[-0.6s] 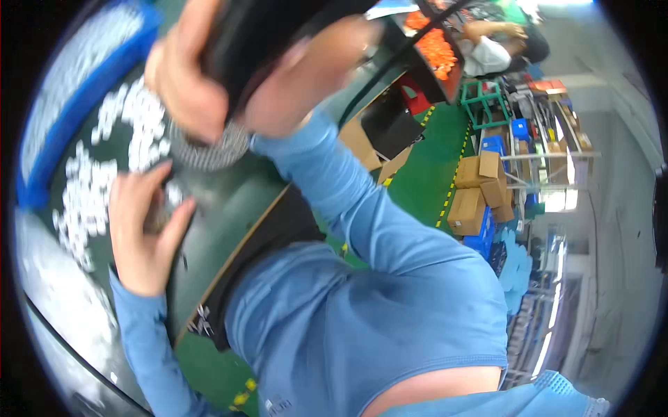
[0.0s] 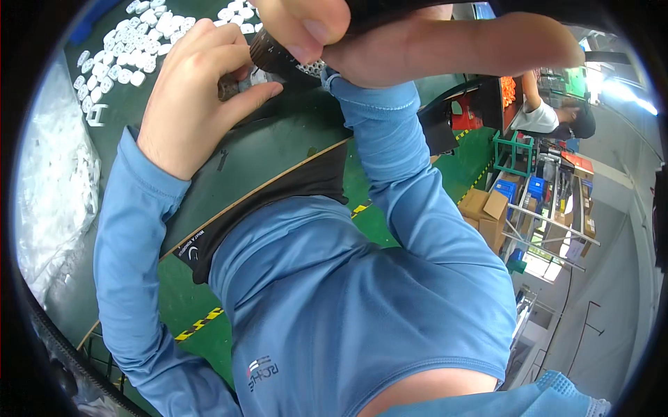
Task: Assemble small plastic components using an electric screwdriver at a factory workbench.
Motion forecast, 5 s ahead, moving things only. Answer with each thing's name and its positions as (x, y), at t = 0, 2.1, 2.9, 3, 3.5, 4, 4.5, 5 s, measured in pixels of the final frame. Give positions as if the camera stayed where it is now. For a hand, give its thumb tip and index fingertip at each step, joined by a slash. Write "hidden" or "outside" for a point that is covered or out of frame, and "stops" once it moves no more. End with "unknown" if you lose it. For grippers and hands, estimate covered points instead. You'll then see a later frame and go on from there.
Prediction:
black electric screwdriver: (350, 19) outside hidden hidden hidden hidden hidden hidden
small white square plastic cap: hidden hidden (274, 78) (263, 73) (244, 81) (250, 74) (258, 66) (254, 79)
left hand: (267, 84)/(234, 76) outside (268, 61)/(274, 12) (222, 29)/outside (235, 54)/(226, 45) (265, 74)/(263, 66) (204, 75)/(215, 59) (87, 137)/(87, 120)
right hand: (528, 83)/outside outside (261, 103)/(268, 66) (260, 103)/(265, 74) (244, 107)/(246, 83) (275, 63)/(255, 46) (266, 70)/(275, 47) (261, 83)/(266, 68)

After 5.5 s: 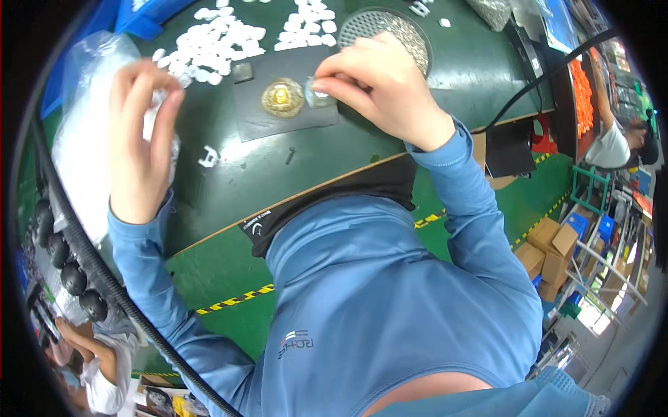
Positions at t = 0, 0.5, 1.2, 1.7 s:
small white square plastic cap: (320, 92) (335, 46) (318, 86) (323, 89)
left hand: (176, 98)/(177, 88) (323, 59)/(333, 39) (228, 18)/(240, 6) (293, 74)/(301, 44)
right hand: (322, 93)/(305, 72) (326, 69)/(343, 51) (318, 98)/(318, 79) (362, 63)/(379, 25)

